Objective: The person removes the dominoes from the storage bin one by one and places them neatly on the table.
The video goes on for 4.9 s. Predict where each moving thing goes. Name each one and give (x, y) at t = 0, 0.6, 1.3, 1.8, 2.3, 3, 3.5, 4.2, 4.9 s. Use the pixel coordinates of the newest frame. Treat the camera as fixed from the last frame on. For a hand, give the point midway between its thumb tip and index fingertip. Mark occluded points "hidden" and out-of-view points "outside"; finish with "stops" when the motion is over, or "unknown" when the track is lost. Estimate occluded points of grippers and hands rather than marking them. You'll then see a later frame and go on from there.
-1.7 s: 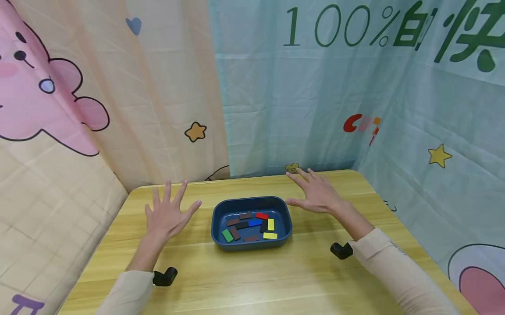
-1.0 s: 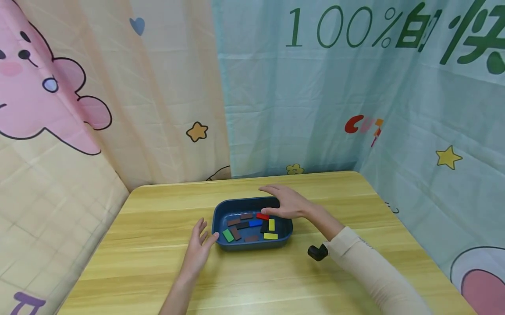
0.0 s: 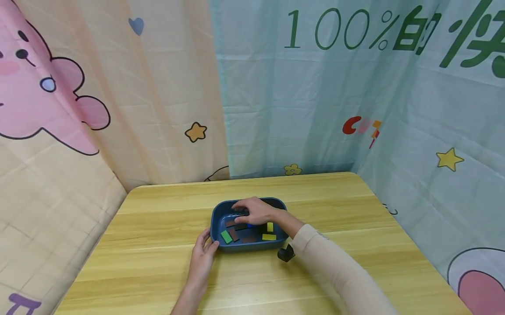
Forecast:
brown domino: (231, 223) (231, 223) (229, 224) (230, 220) (240, 208) (261, 198) (273, 193) (295, 199) (299, 206)
right hand: (230, 216) (228, 222) (227, 224) (227, 221) (240, 213) (261, 202) (274, 198) (294, 201) (299, 206)

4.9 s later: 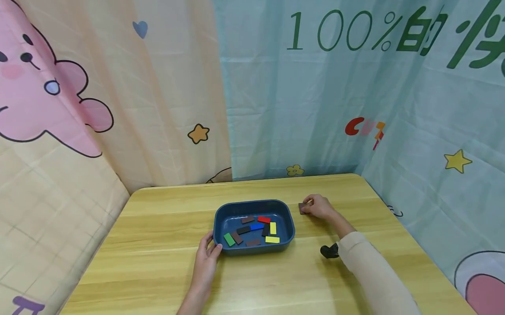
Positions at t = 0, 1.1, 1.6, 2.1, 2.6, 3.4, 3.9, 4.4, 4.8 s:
green domino: (230, 239) (230, 239) (230, 239) (230, 239) (230, 239) (230, 239) (229, 239) (228, 233) (229, 227)
right hand: (302, 208) (297, 202) (283, 201) (268, 203) (253, 210) (231, 228) (224, 238) (225, 233) (225, 226)

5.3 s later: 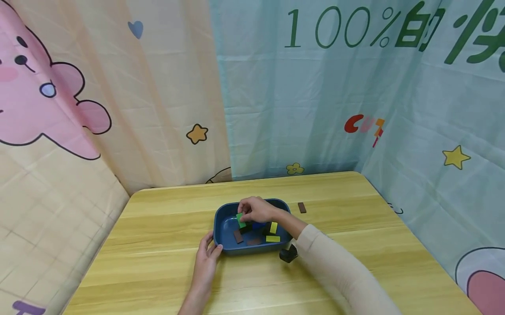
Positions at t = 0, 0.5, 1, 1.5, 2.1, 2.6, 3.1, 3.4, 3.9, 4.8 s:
green domino: (241, 220) (256, 211) (272, 204) (290, 199) (310, 206) stops
right hand: (237, 219) (252, 210) (269, 202) (288, 197) (309, 203) (310, 204) (310, 202) (305, 198) (289, 197) (256, 208)

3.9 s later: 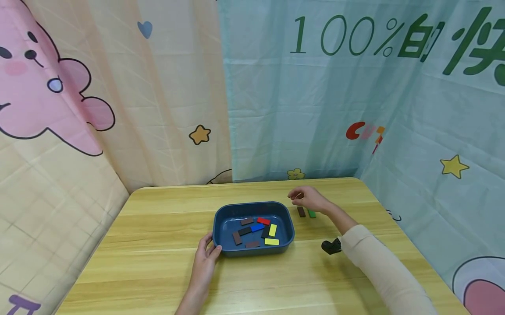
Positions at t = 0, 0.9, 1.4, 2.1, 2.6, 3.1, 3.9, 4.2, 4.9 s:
brown domino: (237, 238) (237, 238) (237, 238) (236, 236) (241, 228) (258, 216) (286, 206) (292, 203) (318, 208)
right hand: (289, 201) (256, 210) (235, 231) (232, 233) (236, 224) (254, 215) (282, 202) (289, 200) (314, 204)

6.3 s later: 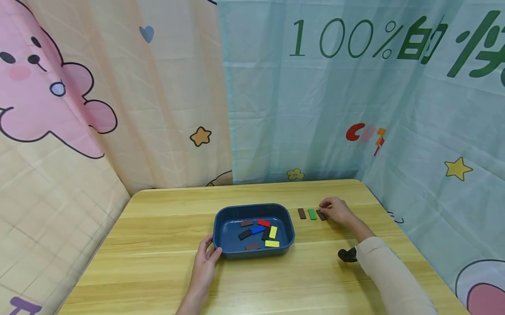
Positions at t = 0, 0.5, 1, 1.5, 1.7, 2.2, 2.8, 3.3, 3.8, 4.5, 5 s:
brown domino: (252, 247) (252, 247) (252, 247) (252, 247) (252, 247) (252, 247) (252, 247) (251, 244) (251, 238) (256, 225) (261, 219)
right hand: (320, 210) (316, 205) (302, 204) (288, 205) (281, 208) (265, 220) (250, 239) (249, 245) (249, 241) (253, 227) (259, 222)

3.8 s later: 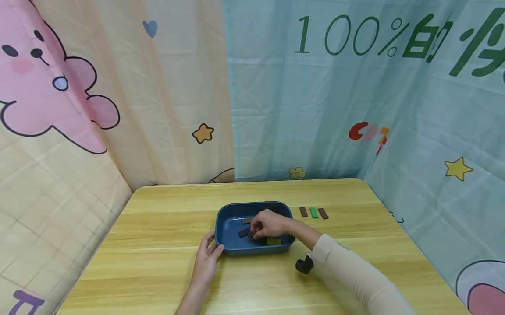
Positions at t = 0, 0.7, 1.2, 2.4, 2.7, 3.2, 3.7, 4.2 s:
brown domino: (252, 235) (258, 222) (264, 217) (293, 203) (306, 200) (318, 201) (327, 205) (334, 210)
right hand: (251, 238) (255, 224) (261, 220) (291, 202) (302, 200) (315, 200) (325, 204) (333, 210)

